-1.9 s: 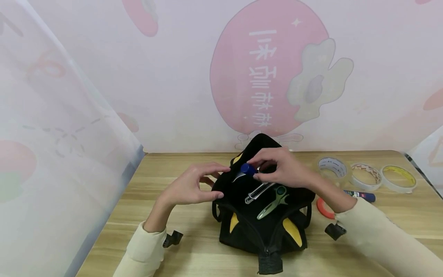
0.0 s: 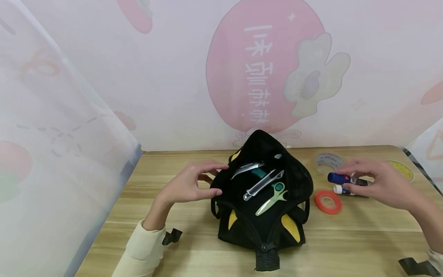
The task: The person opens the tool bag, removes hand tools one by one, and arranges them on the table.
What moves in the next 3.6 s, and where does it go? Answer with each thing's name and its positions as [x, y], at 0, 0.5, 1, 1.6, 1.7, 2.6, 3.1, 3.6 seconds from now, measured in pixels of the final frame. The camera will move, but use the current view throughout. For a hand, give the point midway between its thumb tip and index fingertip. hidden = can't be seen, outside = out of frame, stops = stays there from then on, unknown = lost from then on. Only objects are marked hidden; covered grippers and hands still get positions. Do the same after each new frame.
blue glue stick: [347, 180] [357, 191] [360, 198] stops
right hand: [329, 181] [340, 190] [343, 199] [340, 198] [340, 196] [324, 180] [309, 168] unknown

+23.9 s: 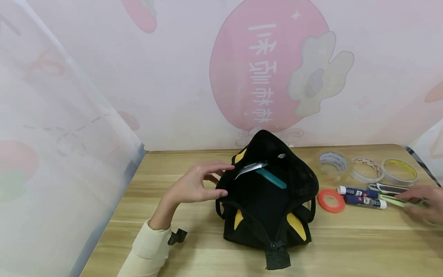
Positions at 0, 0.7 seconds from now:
light green scissors: [404, 204] [410, 212]
right hand: [390, 202] [364, 188]

